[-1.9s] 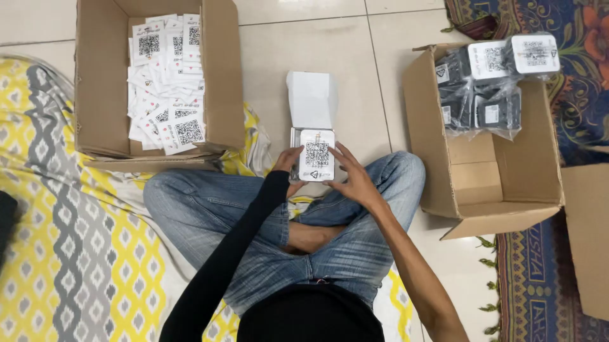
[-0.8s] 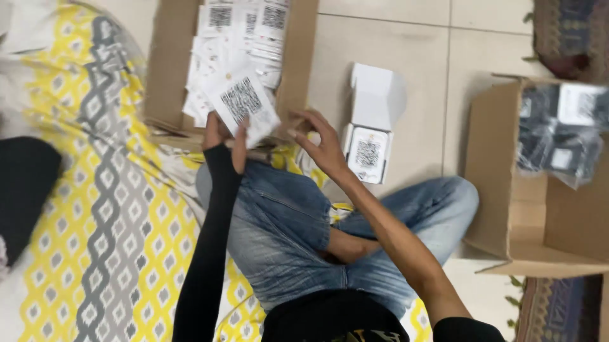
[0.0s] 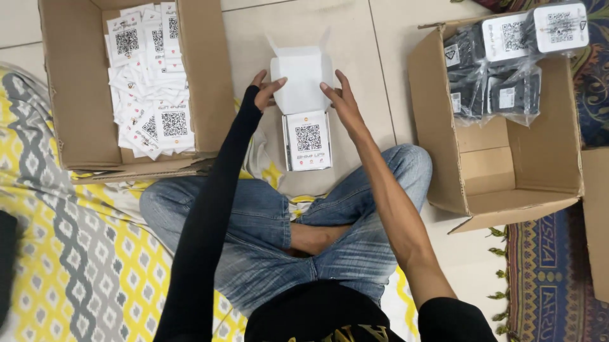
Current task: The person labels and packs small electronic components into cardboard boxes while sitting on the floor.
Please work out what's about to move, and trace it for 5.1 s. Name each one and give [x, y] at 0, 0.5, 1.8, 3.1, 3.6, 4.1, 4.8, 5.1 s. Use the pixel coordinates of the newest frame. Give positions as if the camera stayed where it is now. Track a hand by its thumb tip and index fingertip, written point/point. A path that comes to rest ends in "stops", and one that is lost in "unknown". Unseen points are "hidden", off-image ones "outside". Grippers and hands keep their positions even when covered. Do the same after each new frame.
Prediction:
white product box: [305, 123] [309, 143] [308, 146] hidden hidden hidden hidden hidden
left hand: [282, 80]/[264, 72] [294, 138]/[284, 107] [296, 175]/[288, 151] [291, 183]/[289, 159] [178, 260]/[162, 242] [184, 301]/[133, 304] [273, 200]/[244, 168] [409, 195]/[428, 157]
right hand: [324, 84]/[338, 72] [325, 139]/[324, 110] [324, 181]/[333, 152] [290, 195]/[281, 170] [184, 260]/[168, 243] [179, 307]/[138, 303] [290, 199]/[298, 158] [504, 198]/[547, 178]

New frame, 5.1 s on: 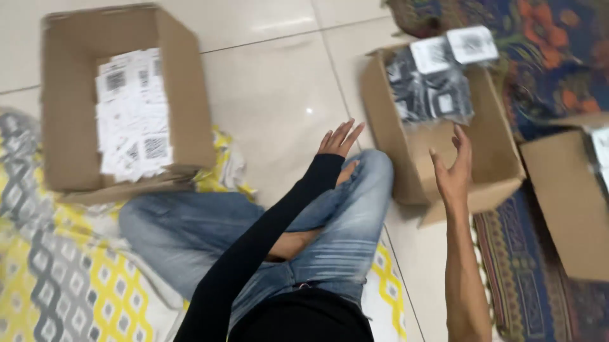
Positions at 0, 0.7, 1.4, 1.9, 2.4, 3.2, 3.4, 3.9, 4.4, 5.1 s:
white product box: outside outside outside [87, 297] [164, 293] [247, 184] [273, 157] [262, 147] [272, 146] [272, 154]
plastic-wrapped QR device: [449, 100] [437, 92] [441, 138] stops
left hand: [356, 163]/[360, 125] [416, 179]/[422, 161] [247, 205]/[248, 180] [24, 336]/outside [104, 332]/[100, 324] [219, 223]/[195, 196] [258, 182]/[246, 169] [258, 167]/[257, 166] [271, 159]/[269, 166] [266, 170]/[244, 154]
right hand: [432, 152]/[457, 128] [440, 97]/[470, 67] [303, 116]/[303, 90] outside/[24, 330] [120, 294]/[126, 270] [245, 215]/[248, 177] [282, 172]/[286, 152] [287, 159]/[294, 141] [295, 159]/[304, 143] [278, 159]/[284, 141]

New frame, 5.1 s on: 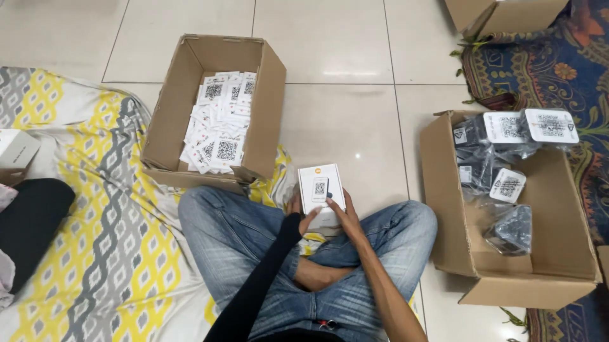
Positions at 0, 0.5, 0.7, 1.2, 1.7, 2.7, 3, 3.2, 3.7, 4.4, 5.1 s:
white product box: [321, 194] [326, 186] [323, 191] [320, 187] [315, 172] [320, 179] [323, 169] [326, 168] [325, 170] [326, 171] [327, 177]
left hand: [315, 208]/[299, 186] [320, 220]/[331, 192] [326, 207]/[324, 201] [324, 178]/[317, 177] [303, 118]/[305, 96] [319, 203]/[323, 187] [317, 179]/[320, 173] [321, 177]/[325, 171] [325, 188]/[327, 176] [328, 186]/[327, 177] [331, 200]/[328, 182]
right hand: [330, 200]/[339, 186] [336, 233]/[330, 225] [324, 231]/[324, 209] [322, 220]/[319, 199] [318, 223]/[309, 198] [338, 200]/[335, 180] [337, 210]/[332, 199] [336, 210]/[332, 199] [336, 210]/[327, 198] [334, 211]/[328, 199] [338, 197]/[333, 156]

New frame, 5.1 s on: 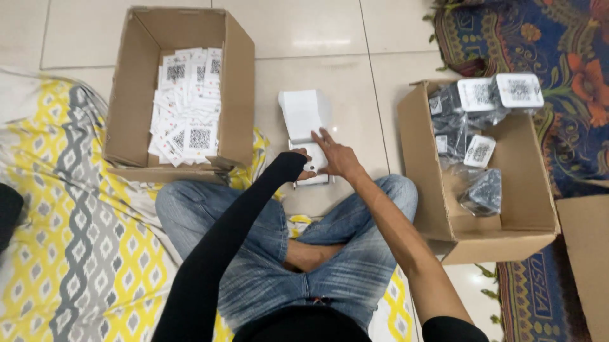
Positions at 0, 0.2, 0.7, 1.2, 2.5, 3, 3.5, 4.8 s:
plastic-wrapped QR device: [481, 193] [481, 193] [481, 193] [481, 193] [481, 193] [496, 180] [483, 181] [258, 238]
left hand: [313, 178]/[309, 159] [304, 172]/[308, 138] [305, 181]/[310, 146] [302, 180]/[310, 149] [233, 167]/[240, 148] [410, 188]/[432, 176] [442, 227]/[461, 207] [264, 243]/[261, 226]
right hand: [320, 174]/[313, 131] [319, 174]/[312, 137] [324, 180]/[316, 146] [322, 181]/[315, 146] [246, 172]/[241, 151] [475, 187]/[492, 174] [481, 176]/[514, 171] [274, 245]/[267, 221]

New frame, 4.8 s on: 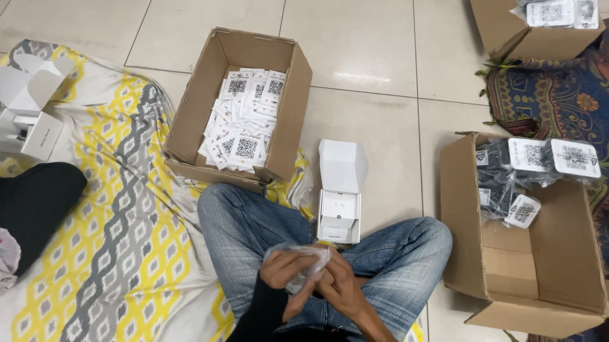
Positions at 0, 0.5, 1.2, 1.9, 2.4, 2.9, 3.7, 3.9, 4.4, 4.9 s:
plastic-wrapped QR device: [300, 266] [328, 293] [341, 292] [333, 255] [341, 216] [341, 206] [348, 200] [349, 199] [344, 203] [337, 199]
left hand: [310, 273]/[311, 256] [323, 285]/[330, 271] [335, 290]/[336, 268] [332, 283]/[315, 239] [325, 244]/[326, 208] [319, 230]/[329, 202] [323, 217]/[331, 205] [322, 215]/[330, 198] [332, 227]/[333, 198] [261, 143]/[259, 133]
right hand: [314, 276]/[310, 251] [331, 286]/[325, 284] [357, 260]/[349, 256] [349, 256]/[348, 240] [351, 239]/[355, 206] [352, 233]/[356, 199] [363, 224]/[355, 205] [362, 220]/[358, 204] [360, 230]/[352, 212] [273, 172]/[270, 160]

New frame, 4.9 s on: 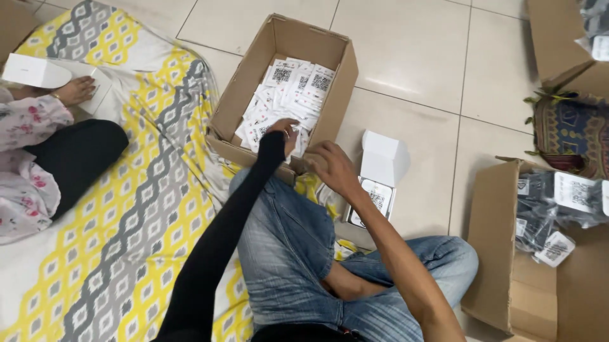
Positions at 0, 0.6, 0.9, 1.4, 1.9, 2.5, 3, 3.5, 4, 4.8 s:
white product box: [377, 188] [377, 188] [377, 188] [377, 188] [377, 188] [377, 187] [389, 194] [388, 197] [386, 201] [377, 205]
white QR code card: [290, 140] [283, 142] [281, 142] [315, 198] [370, 212] [372, 209] [372, 209] [372, 209] hidden hidden
left hand: [298, 134]/[297, 123] [285, 153]/[265, 129] [282, 156]/[266, 132] [304, 197]/[306, 189] [353, 206]/[349, 209] [362, 159]/[348, 153] [367, 197]/[367, 163] [365, 197]/[367, 166] [344, 212]/[367, 183] [343, 223]/[345, 197]
right hand: [311, 163]/[309, 152] [276, 167]/[282, 159] [281, 171]/[287, 173] [322, 208]/[323, 198] [384, 206]/[384, 206] [397, 173]/[406, 168] [391, 201]/[401, 174] [385, 203]/[396, 179] [384, 221]/[393, 188] [376, 235]/[392, 207]

